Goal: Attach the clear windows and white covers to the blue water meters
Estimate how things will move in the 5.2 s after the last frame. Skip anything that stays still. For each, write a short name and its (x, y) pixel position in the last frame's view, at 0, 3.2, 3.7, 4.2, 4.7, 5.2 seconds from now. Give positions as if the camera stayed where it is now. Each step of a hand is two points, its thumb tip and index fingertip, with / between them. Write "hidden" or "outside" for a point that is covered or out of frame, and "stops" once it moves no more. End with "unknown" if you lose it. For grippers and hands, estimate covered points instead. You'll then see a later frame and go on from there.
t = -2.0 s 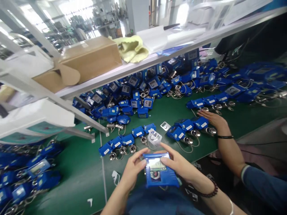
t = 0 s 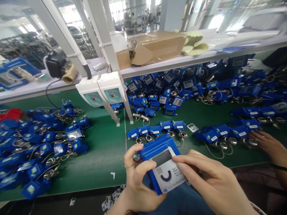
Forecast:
white cover with window: (193, 128) (191, 124) (212, 138) (193, 143) (202, 152) (192, 153)
left hand: (159, 180)/(153, 166) (195, 130)/(191, 131) (254, 145)/(233, 146) (222, 154)/(221, 157) (213, 163)/(224, 165) (212, 161)/(214, 169)
right hand: (179, 163)/(171, 164) (195, 116)/(195, 116) (242, 131)/(225, 137) (225, 146)/(209, 150) (228, 157)/(213, 157) (227, 163)/(214, 168)

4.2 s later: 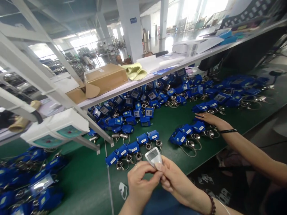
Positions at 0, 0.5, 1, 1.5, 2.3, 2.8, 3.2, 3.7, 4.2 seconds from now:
white cover with window: (154, 158) (159, 171) (153, 175) (169, 173) (182, 157) (200, 152) (203, 143) (208, 140) (229, 139)
left hand: (159, 169)/(158, 174) (151, 183)/(156, 183) (152, 180)/(155, 189) (163, 164)/(163, 172) (191, 173)/(185, 178) (198, 151)/(194, 158) (202, 149)/(204, 152) (208, 135)/(205, 141) (210, 158)/(202, 154)
right hand: (156, 163)/(156, 166) (157, 174)/(157, 173) (160, 179)/(159, 185) (175, 173)/(169, 174) (184, 155)/(181, 158) (205, 159)/(201, 157) (210, 144)/(207, 149) (211, 139)/(206, 143) (231, 141)/(230, 137)

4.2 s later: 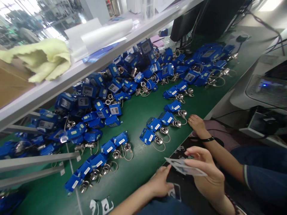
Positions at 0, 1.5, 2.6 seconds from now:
blue water meter: (147, 137) outside outside
white cover with window: (185, 167) outside hidden
left hand: (170, 171)/(164, 163) outside unknown
right hand: (187, 167)/(185, 165) outside unknown

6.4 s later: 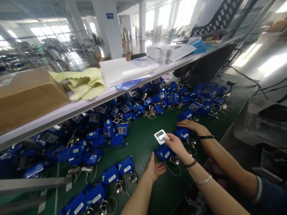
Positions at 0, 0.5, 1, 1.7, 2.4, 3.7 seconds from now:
blue water meter: (165, 153) (155, 192) outside stops
white cover with window: (161, 137) (178, 181) outside outside outside outside
left hand: (152, 155)/(159, 161) (149, 187)/(152, 192) outside outside unknown
right hand: (162, 138)/(162, 138) (180, 188)/(177, 182) outside unknown

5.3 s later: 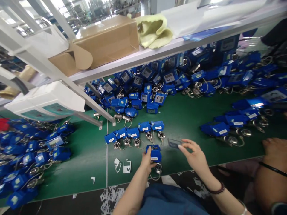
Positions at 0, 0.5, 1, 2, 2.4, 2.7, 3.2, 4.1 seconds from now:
blue water meter: (154, 154) (160, 168) (134, 188) (125, 211) (134, 207) outside (127, 214) outside
white cover with window: (175, 143) (157, 138) (176, 148) (130, 177) (164, 146) (117, 157) outside outside
left hand: (150, 148)/(151, 149) (147, 167)/(148, 149) (136, 206)/(114, 173) outside/(111, 183) outside/(113, 189) outside/(134, 195) outside/(99, 192) outside/(101, 214)
right hand: (179, 146)/(180, 149) (167, 157)/(160, 144) (151, 190)/(161, 156) outside outside/(147, 166) (120, 207)/(120, 158) outside/(166, 188) outside/(147, 202)

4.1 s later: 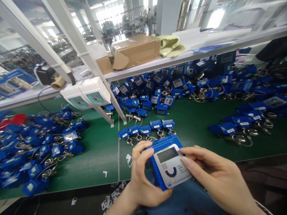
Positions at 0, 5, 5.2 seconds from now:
right hand: (182, 160)/(178, 155) (173, 127)/(172, 116) (162, 125)/(158, 116)

